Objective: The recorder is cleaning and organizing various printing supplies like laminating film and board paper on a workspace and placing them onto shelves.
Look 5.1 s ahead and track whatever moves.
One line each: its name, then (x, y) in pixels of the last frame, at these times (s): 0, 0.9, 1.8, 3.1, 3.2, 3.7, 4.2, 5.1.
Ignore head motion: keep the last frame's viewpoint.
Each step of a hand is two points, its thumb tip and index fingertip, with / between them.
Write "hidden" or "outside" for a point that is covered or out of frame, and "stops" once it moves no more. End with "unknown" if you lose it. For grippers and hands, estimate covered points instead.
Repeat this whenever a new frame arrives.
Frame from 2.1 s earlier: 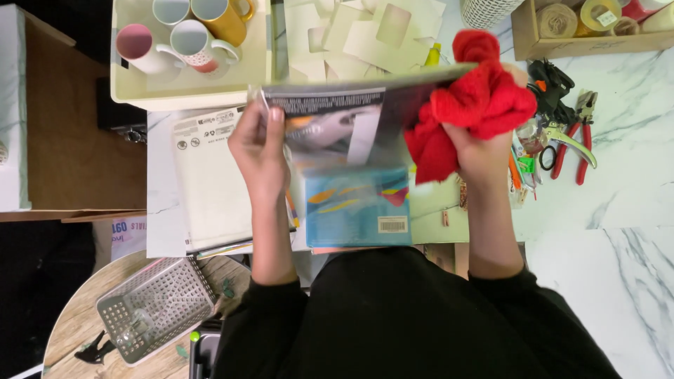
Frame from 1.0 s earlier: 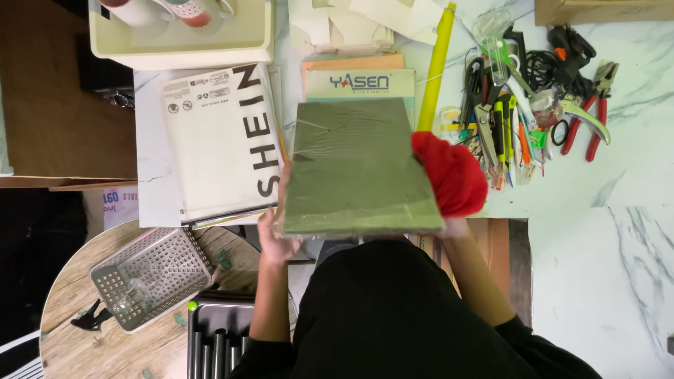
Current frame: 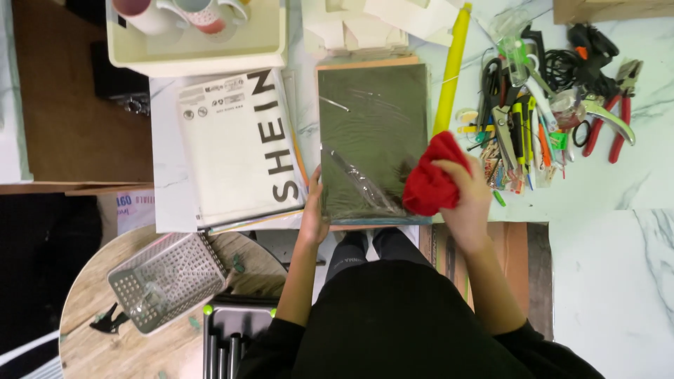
plastic-wrapped pack of dark sheets: (374, 142) (372, 148) (372, 148) (339, 170) (321, 173) (265, 159) (264, 153) (248, 149)
red cloth: (434, 177) (385, 92) (428, 94) (444, 116) (444, 116) (444, 116) (444, 116) (391, 160)
left hand: (320, 184)/(320, 167) (332, 192)/(324, 170) (327, 190)/(323, 171) (292, 216)/(284, 200) (272, 222)/(268, 203) (221, 208)/(218, 193) (211, 203)/(210, 196) (332, 179)/(323, 158)
right hand: (431, 188)/(433, 164) (363, 91)/(357, 55) (414, 103)/(418, 66) (387, 174)/(387, 166) (369, 174)/(370, 164) (299, 157)/(307, 146) (327, 176)/(320, 158) (401, 175)/(399, 159)

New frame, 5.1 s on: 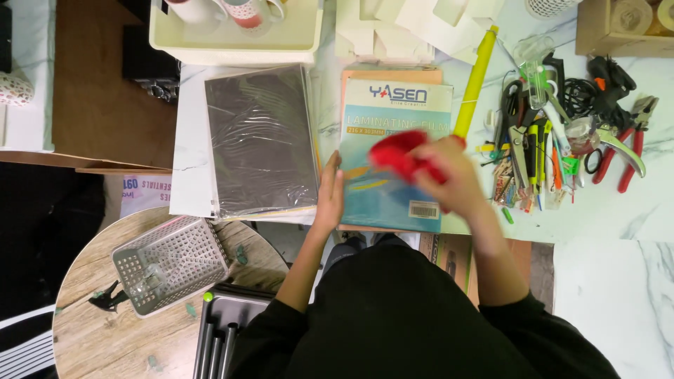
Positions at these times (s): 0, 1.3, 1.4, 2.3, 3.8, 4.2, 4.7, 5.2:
red cloth: (405, 156) (423, 181) (425, 162) (439, 160) (462, 129) (504, 114) (510, 121) (510, 121)
blue Yasen laminating film box: (394, 154) (394, 154) (394, 154) (394, 154) (394, 154) (394, 154) (394, 159) (409, 170)
left hand: (344, 172)/(336, 152) (342, 179)/(335, 154) (343, 178)/(335, 154) (350, 173)/(356, 161) (352, 123)/(332, 108) (351, 122)/(332, 107) (349, 117)/(333, 109) (343, 106)/(326, 98)
right hand: (413, 172)/(413, 156) (375, 195)/(360, 176) (373, 169)/(363, 147) (381, 171)/(375, 147) (436, 109)/(455, 81) (451, 103)/(457, 83) (431, 109)/(437, 100) (463, 106)/(465, 95)

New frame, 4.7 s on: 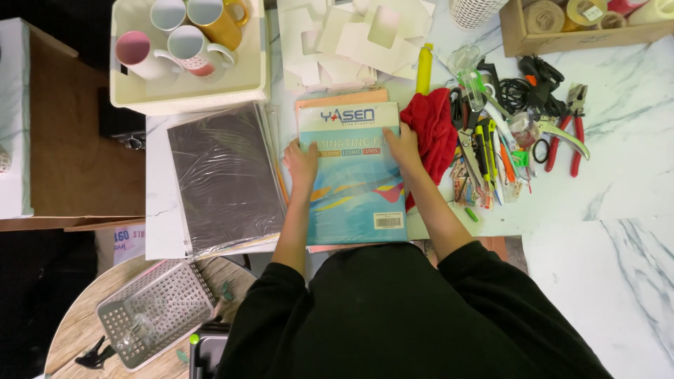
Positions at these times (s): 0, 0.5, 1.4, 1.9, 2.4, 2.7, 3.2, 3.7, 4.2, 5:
red cloth: (432, 135) (432, 135) (432, 135) (432, 135) (430, 139) (358, 223) (354, 135) (406, 160) (431, 130) (405, 146)
blue Yasen laminating film box: (353, 174) (346, 193) (371, 168) (389, 176) (380, 181) (377, 174) (380, 184) (377, 175) (372, 177) (308, 184)
left hand: (314, 142)/(298, 137) (298, 131)/(283, 126) (299, 202)/(287, 178) (332, 228)/(313, 190) (320, 207)/(313, 192) (304, 207)/(314, 191) (310, 206)/(317, 190) (324, 204)/(320, 190) (333, 206)/(325, 193) (276, 218)/(268, 201)
right hand: (386, 126)/(392, 118) (406, 119)/(408, 109) (426, 171)/(433, 151) (432, 206)/(425, 172) (418, 143)/(426, 113) (362, 257)/(352, 236) (344, 166)/(341, 142) (405, 189)/(404, 163) (430, 166)/(443, 138) (378, 195)/(376, 189)

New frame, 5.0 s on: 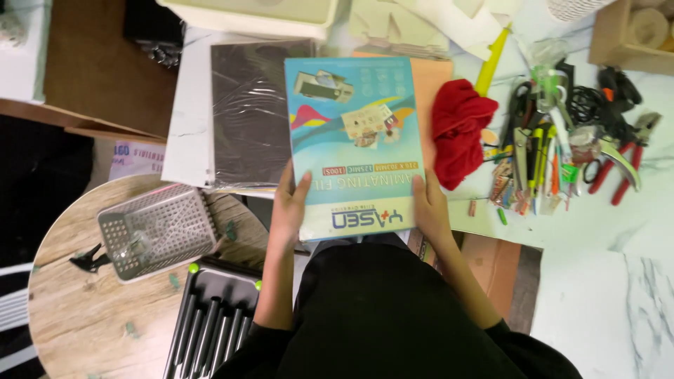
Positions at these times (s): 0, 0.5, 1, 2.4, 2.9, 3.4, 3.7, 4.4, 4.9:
red cloth: (459, 132) (459, 132) (459, 132) (408, 174) (412, 72) (419, 175) (462, 87) (510, 73) (441, 132)
blue Yasen laminating film box: (356, 147) (271, 126) (275, 126) (275, 117) stops
pack of peach paper: (430, 95) (430, 95) (430, 95) (430, 95) (430, 95) (430, 95) (430, 95) (438, 119) (432, 128)
left hand: (309, 174)/(303, 154) (220, 153)/(220, 142) (234, 157)/(218, 153) (373, 179)/(358, 155) (379, 187)/(358, 160) (397, 194)/(371, 164) (418, 209)/(412, 164) (412, 212)/(423, 172) (384, 184)/(395, 169)
right hand: (418, 177)/(415, 170) (323, 151)/(329, 141) (320, 155)/(331, 144) (377, 210)/(371, 186) (387, 94)/(380, 71) (399, 209)/(389, 190) (441, 118)/(435, 90) (513, 77)/(525, 45) (448, 161)/(436, 134)

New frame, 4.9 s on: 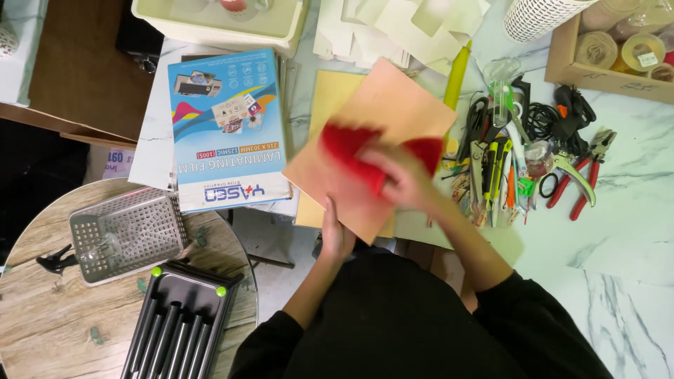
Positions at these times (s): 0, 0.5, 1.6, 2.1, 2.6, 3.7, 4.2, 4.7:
red cloth: (369, 153) (399, 114) (382, 132) (329, 158) (332, 171) (356, 155) (387, 106) (477, 114)
pack of peach paper: (371, 147) (369, 159) (333, 108) (234, 133) (228, 130) stops
pack of yellow board paper: (332, 111) (332, 111) (332, 111) (332, 111) (332, 111) (332, 111) (332, 111) (377, 132)
left hand: (327, 201)/(343, 186) (319, 206)/(338, 194) (298, 202)/(303, 198) (220, 210)/(235, 180) (328, 235)/(329, 210) (339, 228)/(320, 188) (338, 230)/(340, 195) (343, 233)/(347, 218)
right hand: (381, 180)/(365, 155) (373, 130)/(371, 99) (393, 147)/(397, 119) (341, 166)/(333, 140) (334, 207)/(310, 181) (355, 184)/(341, 160) (379, 120)/(370, 99) (504, 95)/(544, 70)

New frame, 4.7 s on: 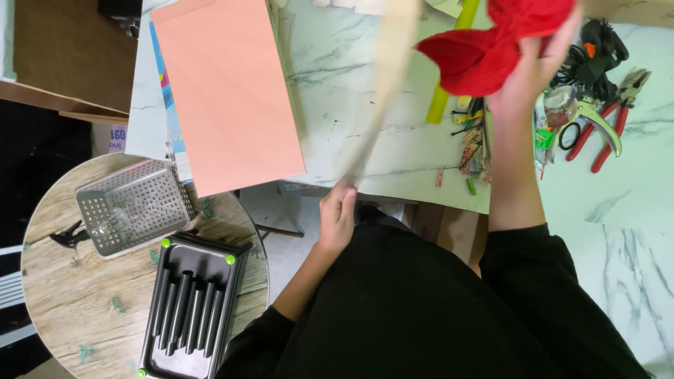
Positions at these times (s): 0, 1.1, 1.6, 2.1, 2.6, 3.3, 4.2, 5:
red cloth: (497, 44) (430, 52) (411, 75) (365, 134) stops
pack of peach paper: (227, 89) (227, 89) (227, 89) (227, 89) (194, 102) (179, 133) hidden hidden
pack of yellow board paper: (384, 84) (378, 137) (346, 146) (320, 86) (356, 58) (453, 211) outside outside
left hand: (353, 195)/(356, 180) (363, 187)/(364, 177) (327, 188)/(330, 178) (267, 184)/(282, 151) (228, 161)/(173, 108) (332, 187)/(349, 163) (592, 374)/(598, 376) outside
right hand: (527, 25)/outside (401, 76)/(397, 47) (411, 88)/(408, 61) (412, 63)/(351, 54) (351, 133)/(367, 96) (481, 315)/(484, 278) outside outside

